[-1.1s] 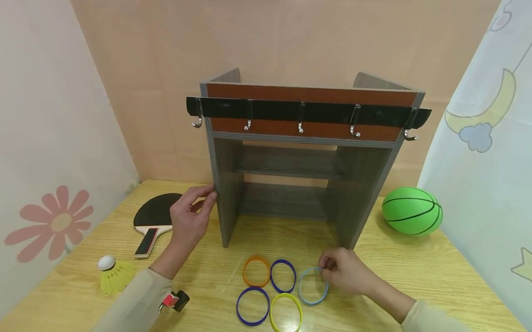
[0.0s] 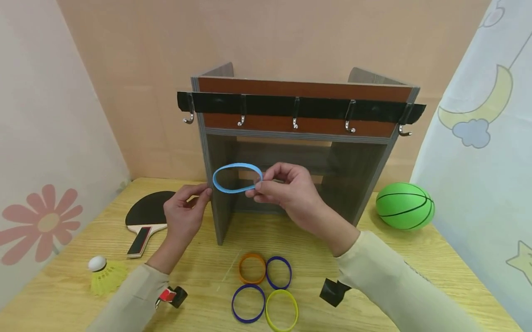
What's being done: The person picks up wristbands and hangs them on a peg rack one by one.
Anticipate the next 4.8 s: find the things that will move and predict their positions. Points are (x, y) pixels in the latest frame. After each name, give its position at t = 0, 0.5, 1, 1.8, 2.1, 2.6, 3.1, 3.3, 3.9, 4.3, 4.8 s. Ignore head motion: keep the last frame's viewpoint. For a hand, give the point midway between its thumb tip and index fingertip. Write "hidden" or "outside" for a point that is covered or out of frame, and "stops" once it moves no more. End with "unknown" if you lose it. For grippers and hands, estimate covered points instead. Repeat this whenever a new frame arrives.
light blue wristband: (238, 178) (205, 150) (203, 134) (194, 140) stops
right hand: (263, 187) (234, 160) (226, 148) (236, 164) (255, 190) (280, 233) (296, 255) (297, 260) (291, 267) stops

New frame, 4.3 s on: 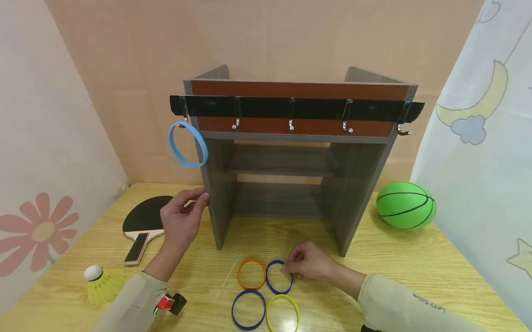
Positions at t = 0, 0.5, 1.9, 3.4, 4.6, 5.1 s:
dark blue wristband: (279, 277) (281, 277) (289, 245) (246, 156) (242, 143) (240, 143)
right hand: (290, 271) (292, 273) (311, 249) (272, 168) (265, 161) (279, 184)

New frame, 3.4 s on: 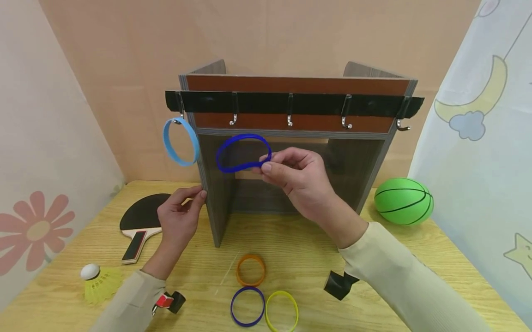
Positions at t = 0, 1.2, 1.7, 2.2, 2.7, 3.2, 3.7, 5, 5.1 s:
dark blue wristband: (244, 153) (240, 140) stops
right hand: (270, 165) (263, 158) (277, 181) (299, 216) (302, 254) (298, 292) (293, 298) (301, 299) (305, 298)

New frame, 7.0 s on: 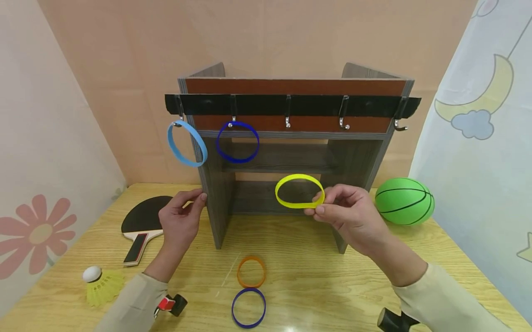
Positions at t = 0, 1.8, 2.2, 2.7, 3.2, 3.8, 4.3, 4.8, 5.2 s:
yellow wristband: (299, 191) (286, 144) stops
right hand: (326, 211) (304, 168) (295, 201) (288, 256) (280, 295) (269, 311) (266, 309) (267, 308) (274, 311)

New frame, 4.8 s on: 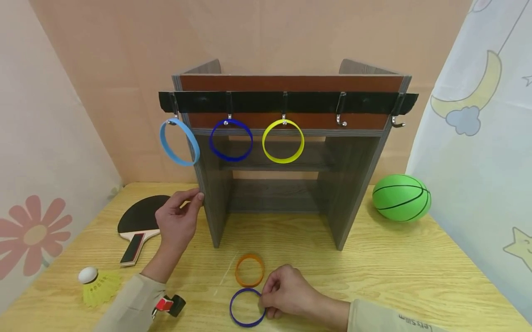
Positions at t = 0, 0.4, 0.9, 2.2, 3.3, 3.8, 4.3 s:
dark blue wristband: (248, 307) (254, 314) (278, 310) (326, 197) (347, 134) (336, 142) (335, 142)
right hand: (265, 306) (272, 309) (300, 308) (356, 211) (371, 154) (357, 160) (343, 182)

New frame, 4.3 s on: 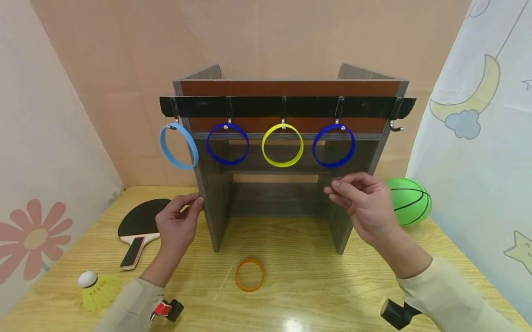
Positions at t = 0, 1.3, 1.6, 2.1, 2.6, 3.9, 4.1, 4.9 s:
orange wristband: (249, 274) (249, 274) (249, 274) (250, 274) (254, 274) (286, 272) (300, 258) (381, 166)
right hand: (342, 186) (274, 269) (270, 271) (266, 273) (267, 274) (310, 272) (326, 259) (404, 185)

